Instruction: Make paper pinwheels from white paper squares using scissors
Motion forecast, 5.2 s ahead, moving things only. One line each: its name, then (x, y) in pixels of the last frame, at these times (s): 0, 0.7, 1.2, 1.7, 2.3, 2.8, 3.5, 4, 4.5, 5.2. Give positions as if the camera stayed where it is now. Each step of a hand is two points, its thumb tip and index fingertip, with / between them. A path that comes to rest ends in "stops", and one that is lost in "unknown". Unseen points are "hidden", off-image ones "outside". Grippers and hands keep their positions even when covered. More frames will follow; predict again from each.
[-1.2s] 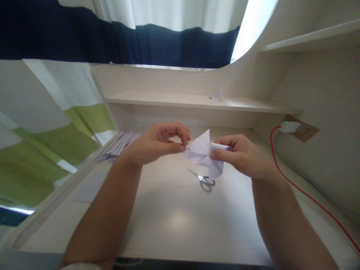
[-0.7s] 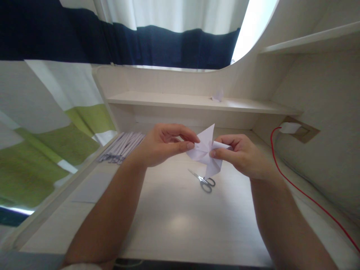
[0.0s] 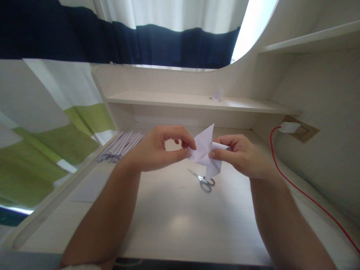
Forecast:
white paper pinwheel: (208, 151) (206, 153) (207, 154) (209, 144) (206, 147) (205, 149) stops
left hand: (191, 152)/(194, 151) (192, 151)/(197, 153) (203, 152)/(212, 155) (187, 121)/(190, 117) (198, 138)/(199, 137) (202, 143)/(202, 142) (203, 151)/(203, 144) (202, 152)/(200, 144) (203, 149)/(201, 149) (203, 145)/(200, 142)
right hand: (208, 154)/(210, 157) (207, 154)/(211, 159) (207, 154)/(208, 159) (210, 144)/(211, 147) (207, 149)/(209, 152) (206, 151)/(206, 154) (206, 151)/(208, 157) stops

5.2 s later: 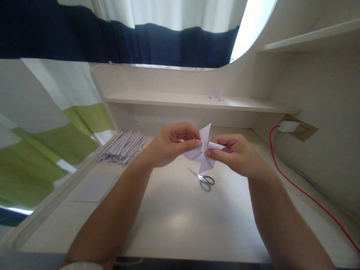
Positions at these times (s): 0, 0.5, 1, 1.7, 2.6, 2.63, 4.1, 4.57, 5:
white paper pinwheel: (204, 149) (204, 152) (204, 155) (204, 153) (204, 153) (204, 153) (204, 149) (206, 135) (203, 136)
left hand: (203, 144)/(200, 141) (204, 152)/(201, 154) (202, 154)/(202, 155) (201, 152)/(202, 153) (200, 150)/(201, 151) (199, 150)/(201, 151) (201, 148)/(206, 130) (207, 140)/(205, 138) (205, 137)/(204, 138)
right hand: (205, 153)/(209, 158) (204, 155)/(205, 158) (203, 159)/(203, 161) (202, 157)/(202, 159) (204, 157)/(204, 159) (204, 157)/(203, 159) (203, 152)/(203, 156) (208, 135)/(206, 135) (204, 137)/(202, 137)

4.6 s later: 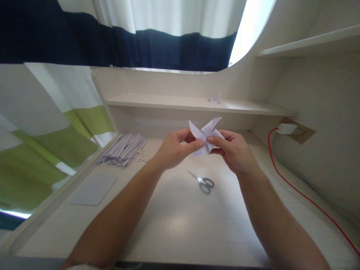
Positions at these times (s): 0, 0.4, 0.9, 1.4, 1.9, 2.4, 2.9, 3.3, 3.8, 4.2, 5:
white paper pinwheel: (205, 138) (202, 139) (203, 139) (201, 140) (203, 145) (202, 149) (201, 150) (201, 143) (191, 144) (155, 175) (129, 176)
left hand: (206, 142)/(204, 140) (204, 139)/(203, 140) (204, 139)/(203, 139) (204, 137)/(202, 139) (208, 146)/(204, 148) (207, 150)/(205, 149) (205, 147)/(203, 148) (204, 141)/(203, 141) (192, 142)/(190, 143) (153, 175)/(152, 178) (126, 177)/(126, 180)
right hand: (206, 138)/(205, 137) (203, 140)/(201, 139) (203, 140)/(202, 139) (202, 141)/(200, 141) (213, 138)/(218, 120) (211, 145)/(207, 144) (213, 146)/(207, 146) (217, 137)/(211, 133) (197, 143)/(197, 141) (160, 175)/(163, 171) (147, 158)/(151, 156)

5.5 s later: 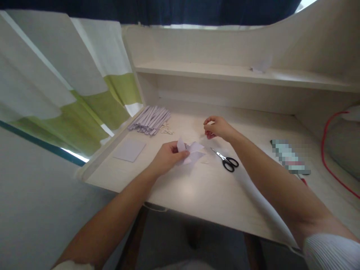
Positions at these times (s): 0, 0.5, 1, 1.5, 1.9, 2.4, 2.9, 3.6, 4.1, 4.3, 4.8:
white paper pinwheel: (191, 153) (235, 139) (243, 127) (238, 126) (239, 135) (242, 136) (239, 139) (236, 141) (239, 142) (240, 142) (244, 145)
small thin pin: hidden (273, 125) (259, 130) (273, 121) (248, 128) hidden hidden hidden (258, 125) (258, 126) (257, 131)
left hand: (191, 153)/(188, 152) (236, 137)/(232, 142) (245, 128)/(242, 136) (240, 124)/(241, 130) (246, 134)/(243, 139) (256, 123)/(248, 125) (248, 122)/(246, 125) (243, 125)/(244, 129) (251, 127)/(247, 129) (253, 127)/(249, 130) (258, 131)/(250, 134)
right hand: (204, 129)/(201, 125) (271, 126)/(278, 122) (263, 133)/(266, 131) (275, 121)/(282, 118) (253, 136)/(254, 131) (252, 125)/(254, 127) (247, 130)/(247, 130) (255, 127)/(251, 127) (268, 126)/(271, 124) (267, 128)/(272, 125) (264, 129)/(265, 127)

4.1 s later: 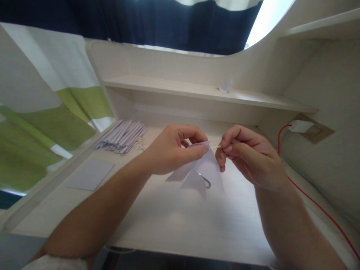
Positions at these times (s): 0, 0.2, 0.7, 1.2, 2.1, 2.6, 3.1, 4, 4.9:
white paper pinwheel: (200, 165) (201, 165) (203, 169) (203, 168) (216, 148) (212, 149) (206, 146) (206, 152) (206, 158)
small thin pin: (215, 147) (216, 148) (215, 153) (210, 154) (232, 126) (227, 129) (220, 132) (215, 141) (218, 142)
left hand: (210, 149)/(207, 151) (211, 149)/(208, 152) (215, 154)/(209, 157) (219, 156)/(210, 157) (204, 142)/(199, 134) (208, 142)/(205, 136) (199, 136)/(204, 135) (200, 139)/(203, 141) (205, 141)/(209, 146)
right hand: (224, 147)/(225, 147) (224, 149)/(226, 148) (220, 151)/(221, 150) (214, 156)/(215, 152) (235, 127)/(237, 125) (230, 130)/(233, 127) (224, 134)/(227, 130) (220, 142)/(220, 141) (222, 144)/(224, 142)

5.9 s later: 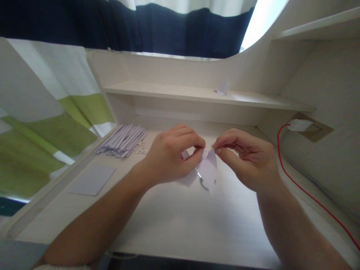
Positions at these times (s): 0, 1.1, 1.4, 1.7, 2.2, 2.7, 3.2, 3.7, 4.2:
white paper pinwheel: (202, 165) (196, 170) (193, 171) (187, 154) (197, 134) (195, 139) (199, 145) (197, 148) (200, 150)
small thin pin: (211, 149) hidden hidden hidden (212, 132) (211, 134) (211, 136) (208, 139) (208, 140)
left hand: (200, 149)/(204, 152) (199, 155)/(201, 158) (199, 155)/(200, 160) (183, 118)/(183, 127) (188, 123)/(187, 123) (187, 127)/(187, 115) (196, 138)/(193, 138) (195, 140)/(194, 142) (202, 144)/(197, 144)
right hand: (218, 149)/(216, 151) (213, 158)/(208, 159) (206, 160)/(204, 159) (204, 149)/(205, 147) (219, 135)/(221, 135) (219, 140)/(220, 139) (217, 140)/(220, 138) (215, 142)/(216, 141) (215, 145)/(216, 143)

